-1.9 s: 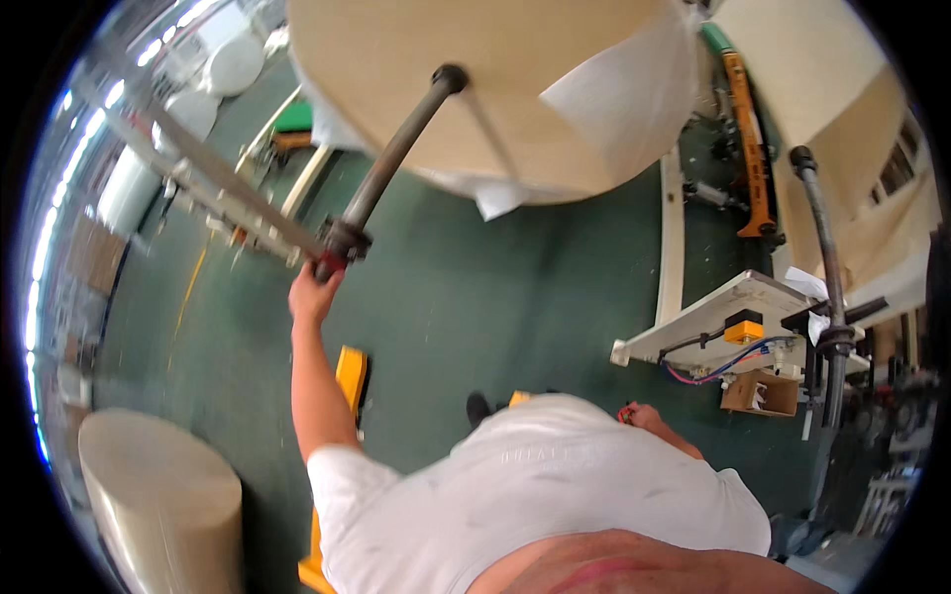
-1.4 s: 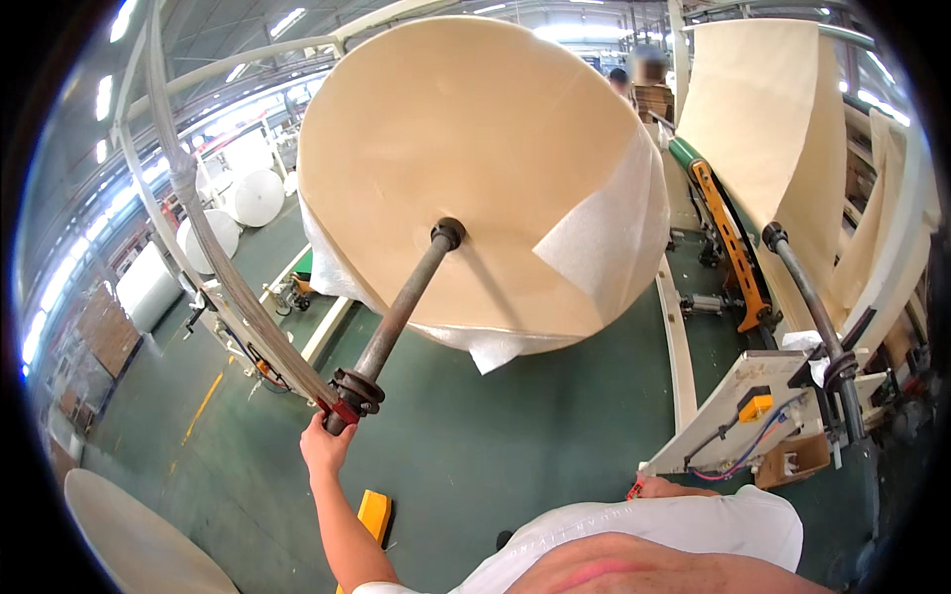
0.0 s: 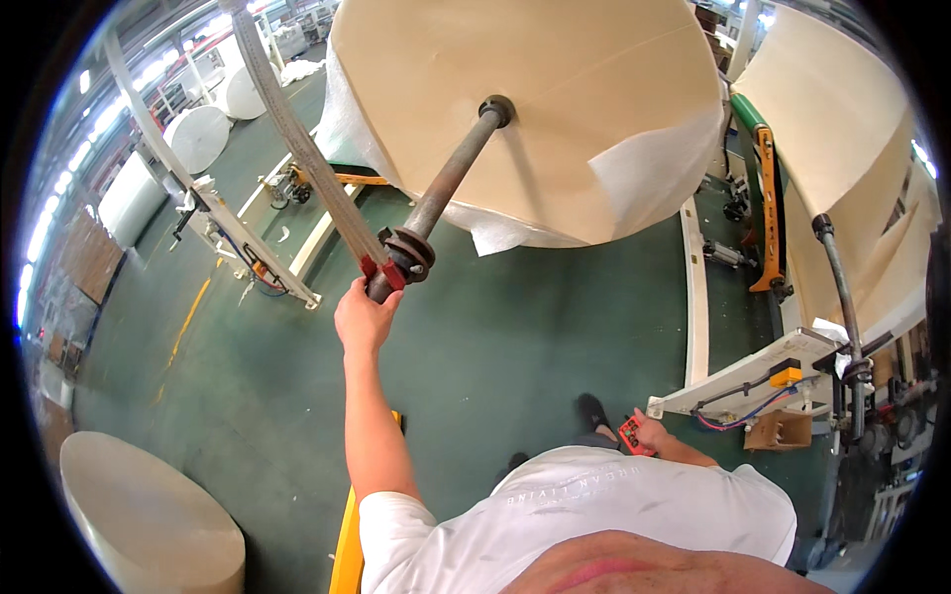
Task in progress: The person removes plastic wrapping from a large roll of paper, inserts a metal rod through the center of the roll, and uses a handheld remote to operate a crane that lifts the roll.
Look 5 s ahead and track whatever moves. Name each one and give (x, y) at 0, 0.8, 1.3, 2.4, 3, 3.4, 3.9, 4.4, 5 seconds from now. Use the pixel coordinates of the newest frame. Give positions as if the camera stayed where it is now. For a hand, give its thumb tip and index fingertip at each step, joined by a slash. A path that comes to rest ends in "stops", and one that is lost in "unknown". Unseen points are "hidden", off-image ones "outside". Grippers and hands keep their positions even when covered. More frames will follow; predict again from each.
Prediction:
large beige paper roll: (520, 97) (526, 133) (504, 122) (468, 157) (478, 159) (472, 146) (456, 127) (446, 138) (437, 168)
metal rod with collar: (441, 190) (418, 212) (415, 222) (404, 217) (388, 224) (368, 229) (367, 223) (364, 226) (359, 231)
lifting sling with red loop: (305, 148) (226, 231) (212, 246) (302, 189) (257, 227) (204, 266) (206, 249) (227, 244) (239, 246)
red crane remote control: (635, 437) (567, 350) (564, 329) (565, 409) (552, 368) (526, 318) (545, 323) (528, 327) (515, 330)
left hand: (398, 295)/(366, 280) (376, 320)/(355, 308) (375, 328)/(356, 312) (376, 294)/(353, 283) (355, 305)/(336, 297) (328, 326)/(314, 317) (305, 288)/(285, 277) (286, 257)/(283, 260) (289, 257)/(287, 258)
right hand: (638, 430)/(638, 406) (567, 340)/(553, 328) (561, 324)/(548, 313) (566, 406)/(562, 388) (547, 359)/(538, 353) (522, 310)/(514, 305) (546, 327)/(541, 322) (524, 324)/(517, 321) (512, 322)/(503, 318)

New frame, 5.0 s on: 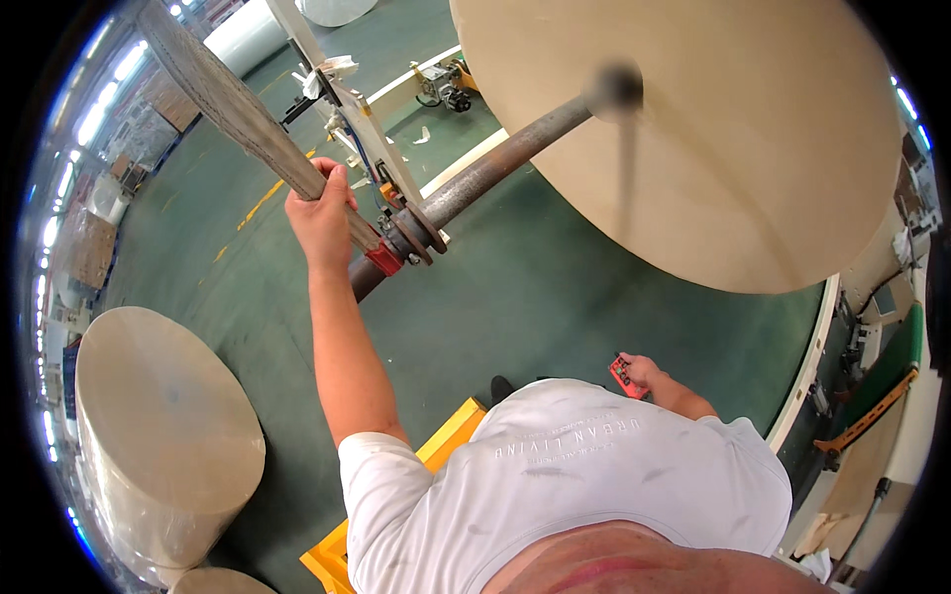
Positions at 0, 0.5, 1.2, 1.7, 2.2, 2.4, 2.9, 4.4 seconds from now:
large beige paper roll: (684, 126) (666, 144) (673, 107) (653, 84) (652, 100) (658, 108) (684, 125) (657, 118)
metal rod with collar: (493, 166) (480, 178) (498, 154) (499, 147) (493, 149) (489, 157) (489, 160) (489, 151)
lifting sling with red loop: (253, 126) (274, 138) (237, 167) (211, 179) (232, 184) (234, 180) (240, 152) (235, 160)
red crane remote control: (627, 377) (629, 393) (623, 326) (609, 282) (611, 303) (622, 308) (615, 326) (585, 292)
left hand: (342, 168)/(340, 169) (345, 167)/(341, 165) (326, 184)/(321, 178) (319, 190)/(313, 181) (318, 186)/(312, 176) (319, 182)/(314, 174) (330, 172)/(325, 164) (331, 168)/(324, 160)
right hand: (629, 367)/(621, 354) (630, 392)/(625, 388) (625, 318)/(609, 313) (606, 271)/(592, 268) (610, 292)/(595, 294) (619, 300)/(607, 298) (615, 318)/(602, 316) (584, 281)/(570, 279)

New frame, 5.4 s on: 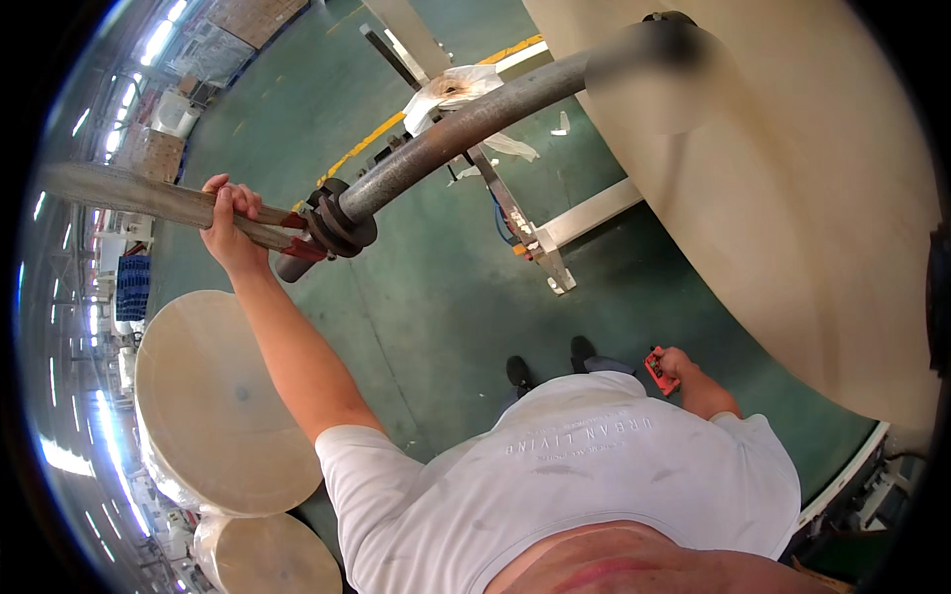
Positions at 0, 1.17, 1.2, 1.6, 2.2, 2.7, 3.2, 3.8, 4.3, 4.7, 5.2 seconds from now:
large beige paper roll: (773, 178) (329, 165) (325, 161) (311, 116) (273, 117) (276, 152) (308, 167) (293, 147) stops
metal rod with collar: (461, 131) (446, 123) (447, 120) (448, 111) (432, 105) (426, 105) (433, 99) (451, 108) stops
lifting sling with red loop: (171, 203) (309, 96) (311, 92) (329, 79) (328, 56) (327, 48) (328, 27) (345, 18) (359, 3) (387, 17) (390, 55)
red crane remote control: (661, 371) (543, 347) (542, 345) (520, 310) (475, 346) (397, 385) (350, 365) (337, 349) (344, 340) (345, 336) (357, 338)
left hand: (228, 192)/(227, 179) (319, 118)/(317, 112) (321, 116)/(319, 110) (332, 105)/(326, 97) (314, 105)/(311, 90) (315, 106)/(315, 85) (327, 96)/(326, 74) (337, 81)/(334, 64) (352, 68)/(345, 52) (383, 82)/(375, 64) (385, 114)/(387, 105)
right hand: (667, 365)/(653, 355) (544, 341)/(546, 323) (544, 340)/(545, 322) (518, 301)/(519, 292) (475, 341)/(495, 332) (402, 390)/(403, 385) (359, 372)/(362, 364) (345, 357)/(350, 349) (351, 346)/(356, 339) (353, 342)/(357, 336) (365, 345)/(368, 340)

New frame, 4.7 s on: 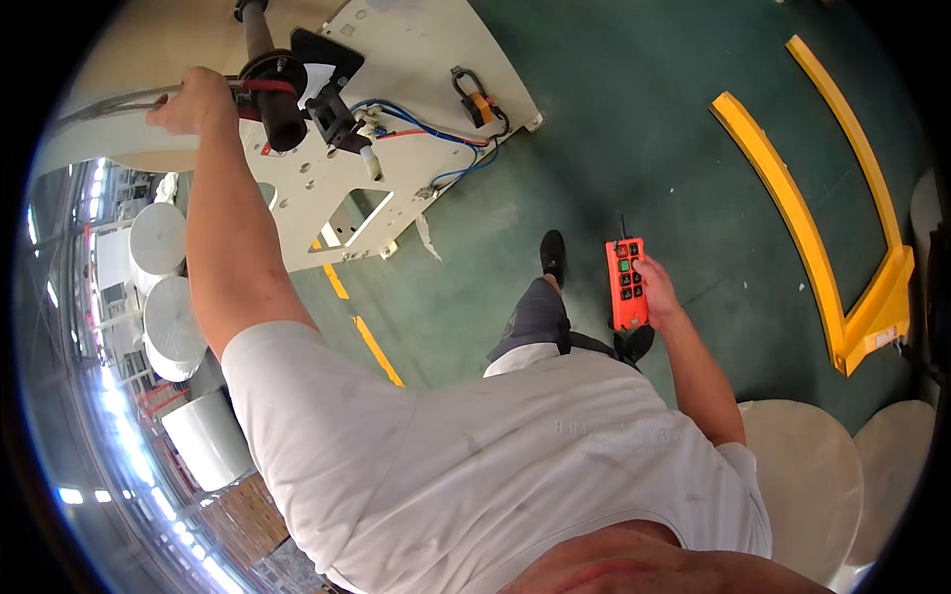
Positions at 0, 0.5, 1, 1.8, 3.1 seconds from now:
lifting sling with red loop: (134, 104) (172, 117) (164, 249) (174, 211) (174, 211)
red crane remote control: (629, 282) (627, 268) (572, 156) (476, 14) (469, 46)
left hand: (190, 72)/(167, 103) (231, 95)/(222, 99) (218, 218)/(207, 216) (442, 62)/(472, 56) (445, 42)/(436, 47)
right hand: (636, 261)/(623, 258) (636, 246)/(626, 245) (571, 135)/(566, 135) outside (589, 32)/(575, 32)

